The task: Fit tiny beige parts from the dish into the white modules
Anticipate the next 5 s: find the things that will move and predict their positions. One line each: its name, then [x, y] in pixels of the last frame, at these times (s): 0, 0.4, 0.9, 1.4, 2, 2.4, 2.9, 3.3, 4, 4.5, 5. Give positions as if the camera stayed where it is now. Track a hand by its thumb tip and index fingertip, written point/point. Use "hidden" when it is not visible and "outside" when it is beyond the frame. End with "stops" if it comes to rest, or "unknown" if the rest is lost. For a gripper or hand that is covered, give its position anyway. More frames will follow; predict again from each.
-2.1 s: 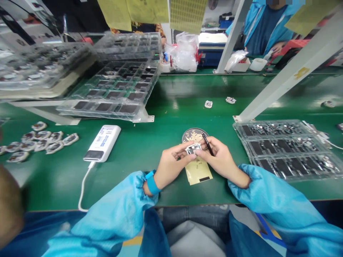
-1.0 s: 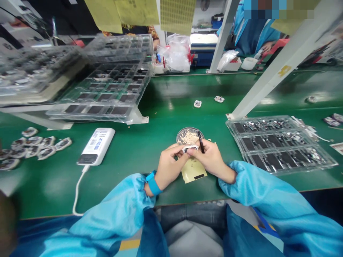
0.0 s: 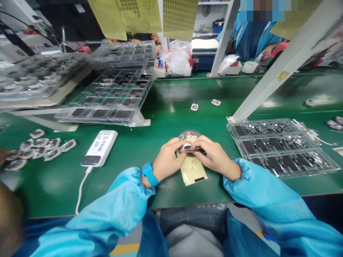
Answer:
black tweezers: [199, 150] [205, 136] [206, 138] [208, 151] [204, 161] [212, 153] [210, 157] [209, 156] [246, 152] [298, 133] [301, 136]
white module: [188, 147] [174, 130] [161, 113] stops
white module: [195, 107] [195, 107] [188, 110] [172, 144] [183, 167] [183, 167] [183, 167] [183, 166] [188, 165] [194, 161] [177, 162]
left hand: [186, 149]/[193, 146] [183, 110]/[180, 102] [188, 113]/[185, 109] [180, 137]/[179, 127] [188, 165]/[192, 162] [187, 166]/[193, 162] [187, 166]/[193, 162] [187, 167]/[193, 162] [188, 164]/[190, 160] [189, 158]/[192, 149] [188, 161]/[187, 152]
right hand: [194, 151]/[192, 149] [202, 137]/[200, 137] [199, 138]/[198, 138] [203, 153]/[203, 154] [196, 174]/[197, 171] [199, 160]/[200, 159] [197, 164]/[195, 162] [197, 165]/[196, 162] [245, 152]/[239, 157] [284, 137]/[289, 134] [284, 135]/[294, 137]

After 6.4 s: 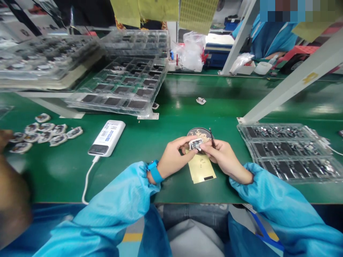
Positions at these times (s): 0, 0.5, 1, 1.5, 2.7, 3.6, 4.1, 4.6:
black tweezers: [212, 138] [211, 140] [211, 139] [210, 140] [212, 140] [208, 146] [214, 140] [205, 148]
left hand: [196, 151]/[198, 137] [199, 151]/[198, 138] [200, 152]/[199, 138] [200, 151]/[199, 137] [200, 151]/[202, 145] [195, 150]/[199, 148] stops
right hand: [200, 146]/[204, 150] [199, 147]/[201, 140] [199, 147]/[199, 140] [200, 146]/[199, 139] [198, 147]/[200, 147] [201, 149]/[200, 147] [206, 142]/[206, 143] [201, 152]/[198, 146]

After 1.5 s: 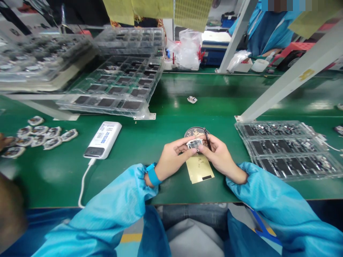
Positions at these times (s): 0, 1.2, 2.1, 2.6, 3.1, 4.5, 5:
black tweezers: [207, 140] [209, 139] [205, 146] [211, 139] [203, 148] [215, 152] [210, 158]
white module: [195, 144] [196, 146] [194, 147] [194, 148] [193, 147] [154, 107] [154, 107]
white module: [192, 99] [192, 99] [192, 99] [192, 99] [192, 99] [188, 133] [195, 163]
left hand: [197, 151]/[196, 137] [198, 151]/[200, 145] [193, 150]/[196, 148] [193, 149]/[195, 148] [193, 150]/[195, 150] [197, 138]/[189, 126] [196, 170]/[203, 159]
right hand: [197, 146]/[196, 139] [195, 147]/[198, 147] [198, 149]/[198, 147] [204, 142]/[204, 142] [199, 152]/[195, 146] [207, 159]/[207, 157] [205, 168]/[205, 162]

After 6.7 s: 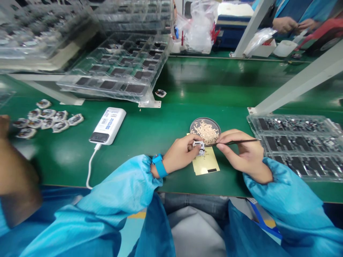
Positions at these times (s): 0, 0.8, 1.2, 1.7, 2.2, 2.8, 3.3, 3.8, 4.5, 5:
black tweezers: [235, 142] [231, 143] [230, 139] [260, 153] [284, 119] [234, 125] [214, 139] [212, 136] [215, 137] [212, 135]
white module: [199, 148] [199, 146] [200, 145] [206, 150] [207, 150] [199, 146] [199, 142] [201, 141] [201, 139] [204, 139]
left hand: [201, 148]/[204, 142] [199, 151]/[202, 141] [200, 150]/[202, 141] [205, 152]/[201, 144] [206, 151]/[201, 141] [205, 144]/[198, 139] [195, 130]/[198, 134] [198, 136]/[202, 134] [200, 144]/[202, 130] [203, 144]/[206, 133]
right hand: [218, 147]/[220, 143] [217, 148]/[219, 145] [218, 145]/[221, 143] [262, 154]/[254, 153] [275, 122]/[278, 119] [222, 136]/[223, 130] [204, 147]/[206, 150] [202, 141]/[207, 150] [203, 140]/[208, 141] [201, 141]/[202, 138]

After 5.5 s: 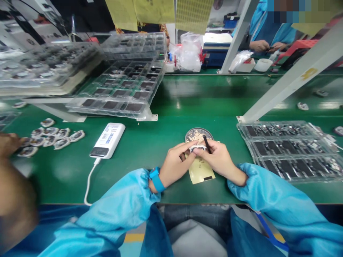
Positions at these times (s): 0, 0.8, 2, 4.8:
black tweezers: [207, 144] [203, 143] [203, 151] [225, 130]
white module: [197, 148] [195, 146] [192, 148] [170, 108]
right hand: [194, 150]/[195, 147] [192, 147]/[194, 145] [198, 151]/[195, 150] [217, 136]/[218, 137]

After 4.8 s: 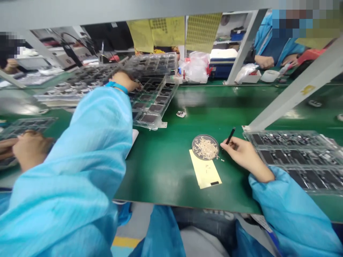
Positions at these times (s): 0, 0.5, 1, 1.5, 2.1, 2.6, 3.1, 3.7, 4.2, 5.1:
black tweezers: [229, 138] [222, 166] [223, 167] [240, 161] [235, 166] [233, 167] [232, 168] [296, 169] [291, 144] [243, 155]
white module: hidden [203, 157] [205, 169] [206, 171] [206, 171] [206, 170] [206, 171] [204, 169] [206, 168] [198, 158]
right hand: [221, 143]/[223, 144] [215, 173]/[216, 172] [216, 173]/[217, 173] [229, 164]/[230, 163] [220, 169]/[219, 167] [219, 172]/[220, 169] [221, 175]/[222, 174] [304, 164]/[284, 174] [282, 143]/[281, 142] [223, 153]/[224, 152]

